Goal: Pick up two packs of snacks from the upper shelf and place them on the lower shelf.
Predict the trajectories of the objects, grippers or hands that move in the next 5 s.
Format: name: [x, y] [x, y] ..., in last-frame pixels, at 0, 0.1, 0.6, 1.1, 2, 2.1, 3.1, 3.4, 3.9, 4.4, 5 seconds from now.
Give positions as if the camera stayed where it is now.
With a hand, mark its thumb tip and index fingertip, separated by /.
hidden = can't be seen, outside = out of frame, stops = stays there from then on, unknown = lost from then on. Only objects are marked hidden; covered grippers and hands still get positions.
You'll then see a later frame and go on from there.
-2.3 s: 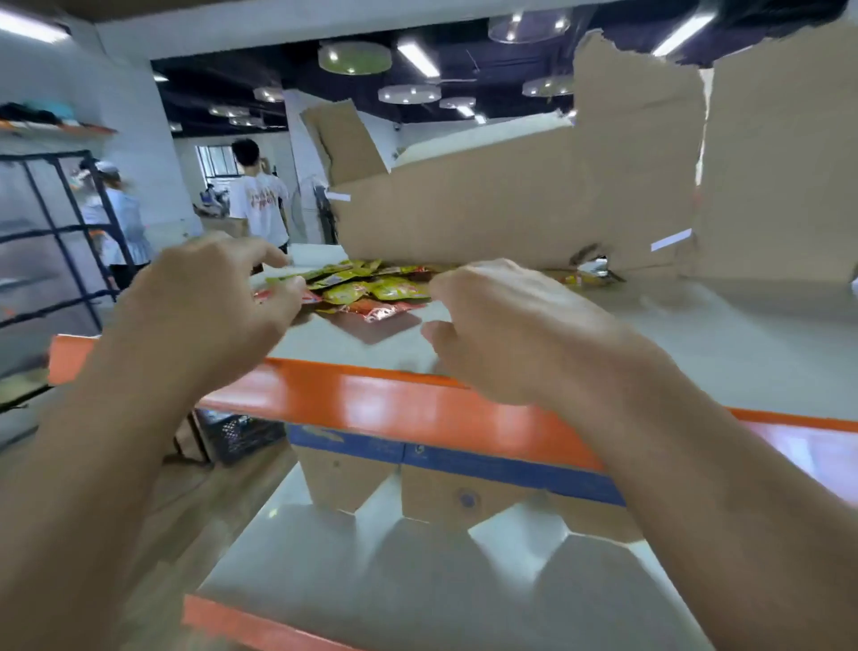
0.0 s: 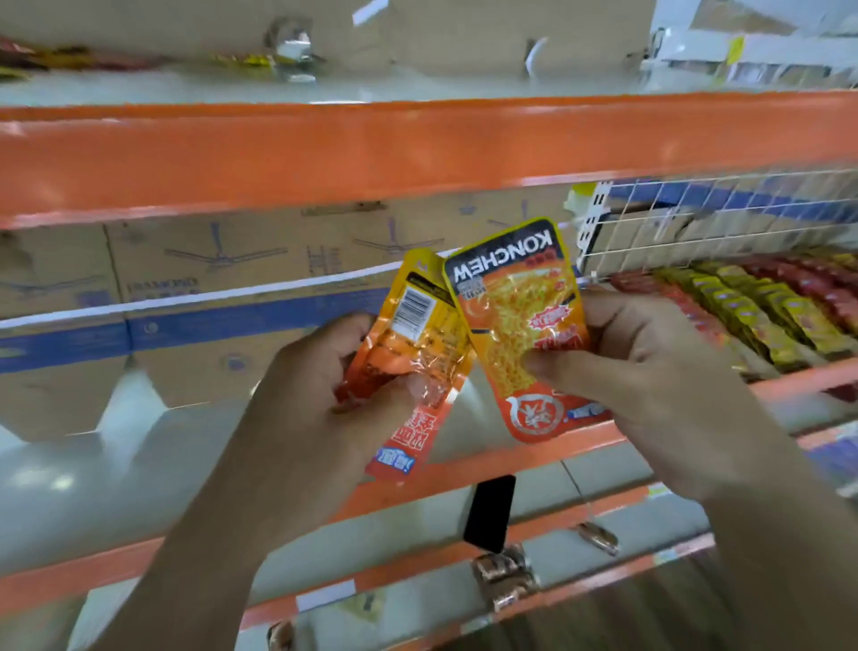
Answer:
red-orange snack pack: [526, 329] [607, 357] outside outside outside outside outside outside outside outside outside
red-orange snack pack: [409, 362] [459, 375] [706, 392] [824, 355] outside outside outside stops
left hand: [434, 393]/[431, 349] [473, 398]/[480, 364] [707, 397]/[721, 383] [831, 363]/[839, 343] outside outside outside outside outside stops
right hand: [509, 363]/[499, 353] [568, 386]/[541, 363] [777, 409]/[781, 401] outside outside outside outside outside outside outside outside

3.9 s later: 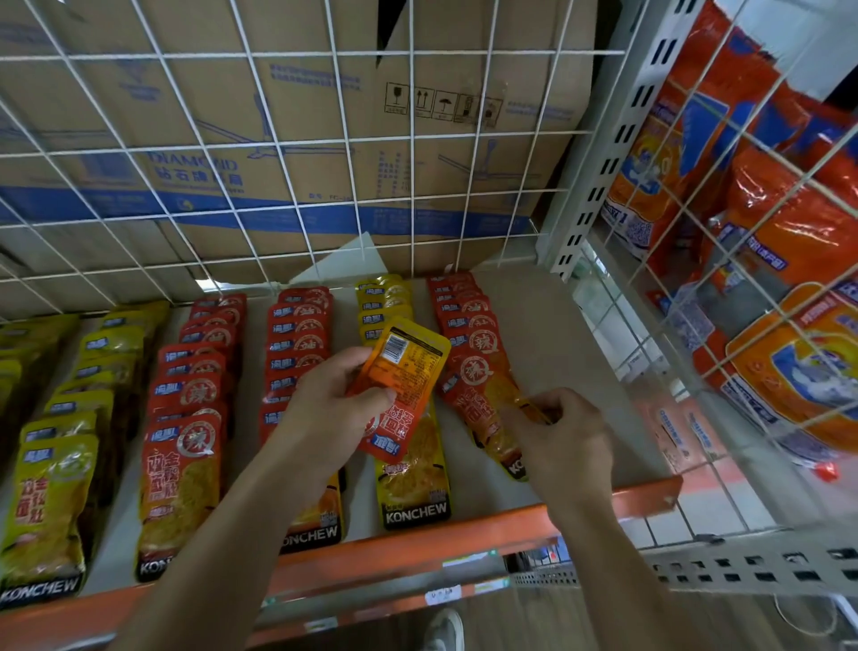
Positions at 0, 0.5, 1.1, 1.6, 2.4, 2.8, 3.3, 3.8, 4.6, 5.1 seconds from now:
red-orange snack pack: [399, 389] [397, 390] [400, 386] [405, 384] [415, 381] [497, 367] [506, 404] [501, 423] [503, 428] [495, 426]
left hand: [397, 391]/[411, 363] [393, 391]/[410, 365] [397, 388]/[411, 361] [406, 385]/[417, 357] [417, 383]/[428, 357] [480, 384]/[483, 371] [467, 373]/[475, 330] [478, 373]/[462, 328] [497, 382]/[473, 337] [439, 344]/[424, 290]
right hand: [505, 401]/[521, 404] [514, 390]/[526, 418] [532, 386]/[531, 408] [529, 383]/[530, 394] [524, 374]/[524, 375] [541, 323]/[522, 347] [518, 411]/[515, 379] [502, 405]/[524, 417] [498, 385]/[513, 399] [500, 372]/[516, 361]

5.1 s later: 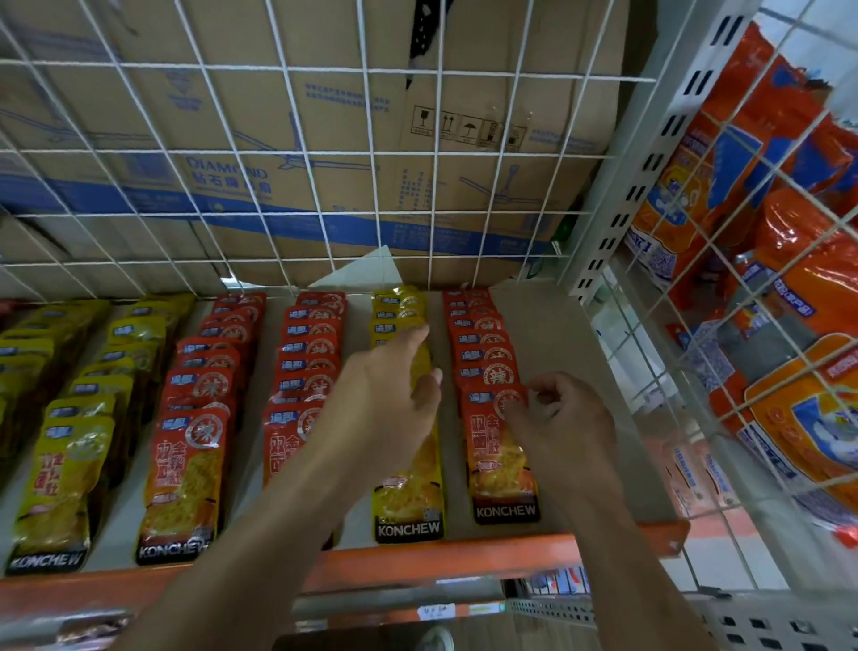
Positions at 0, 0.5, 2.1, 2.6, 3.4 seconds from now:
left hand: [443, 361]/[434, 306] outside unknown
right hand: [505, 394]/[522, 384] [60, 423]/[112, 369] unknown

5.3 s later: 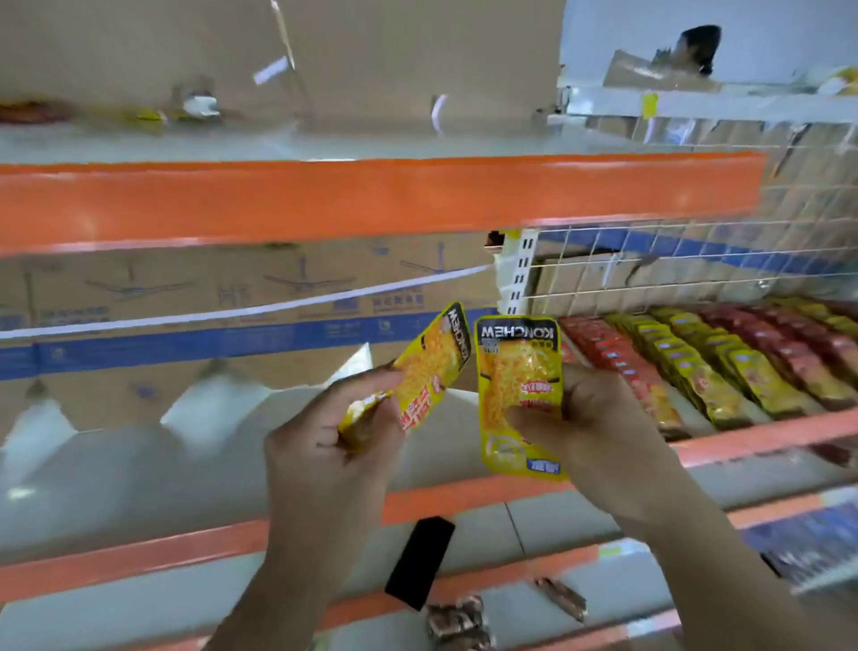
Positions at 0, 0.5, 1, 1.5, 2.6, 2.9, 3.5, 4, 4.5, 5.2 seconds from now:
yellow snack pack: [520, 396] [731, 423] [801, 365] [832, 335] outside outside outside outside outside hidden
yellow snack pack: [413, 377] [719, 392] [797, 341] [818, 301] outside outside outside outside outside outside
left hand: [398, 409]/[412, 381] [643, 390]/[640, 382] [752, 340]/[756, 328] [773, 319]/[773, 309] outside [857, 287]/outside [857, 276]/[855, 276] [857, 281]/outside [855, 283]/outside outside
right hand: [509, 415]/[510, 415] [720, 433]/[728, 439] [792, 366]/[788, 366] [817, 338]/[820, 330] outside outside outside outside outside outside

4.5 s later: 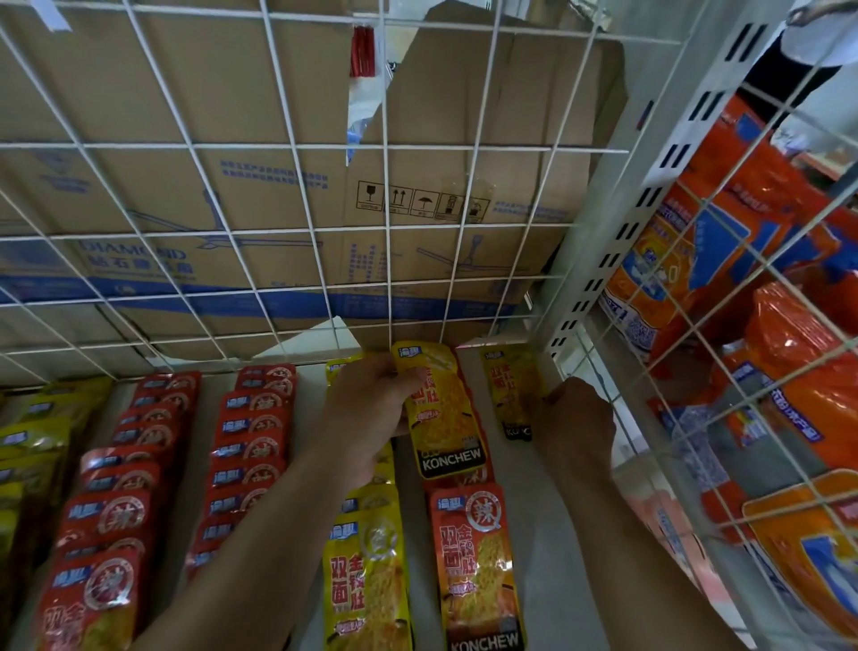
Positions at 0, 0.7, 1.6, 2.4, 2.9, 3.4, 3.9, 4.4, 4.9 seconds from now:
yellow snack pack: [440, 409] [532, 403] [530, 400] [491, 466] hidden hidden hidden hidden hidden
left hand: [426, 366]/[436, 367] [514, 386]/[518, 380] [491, 377]/[508, 376] [90, 547]/[65, 476] unknown
right hand: [534, 385]/[548, 405] [556, 395]/[539, 379] [567, 413]/[554, 390] [179, 501]/[200, 425] outside unknown

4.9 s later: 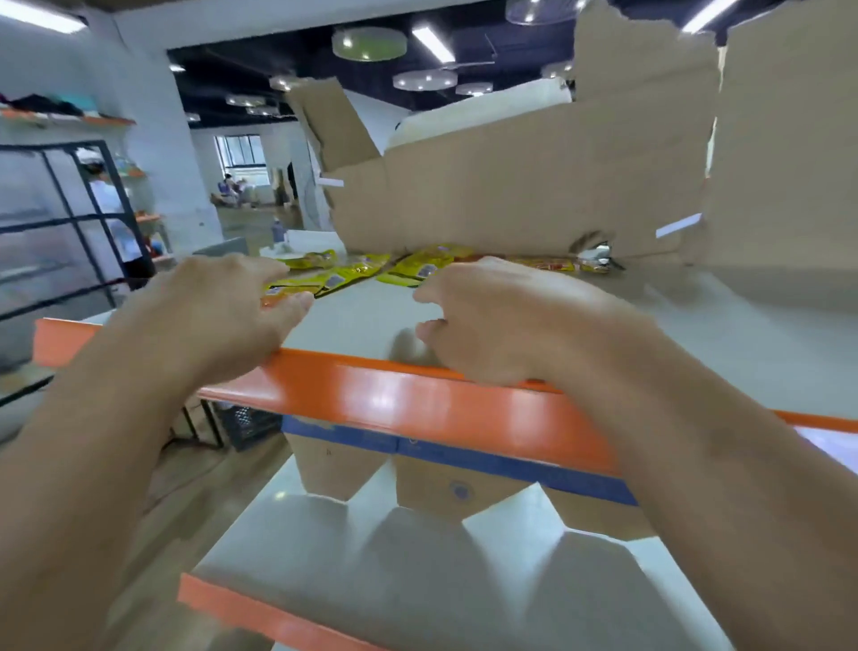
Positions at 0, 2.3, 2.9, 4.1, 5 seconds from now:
left hand: [311, 290]/[288, 263] outside/[725, 586] outside outside outside
right hand: [419, 317]/[426, 319] outside outside outside outside

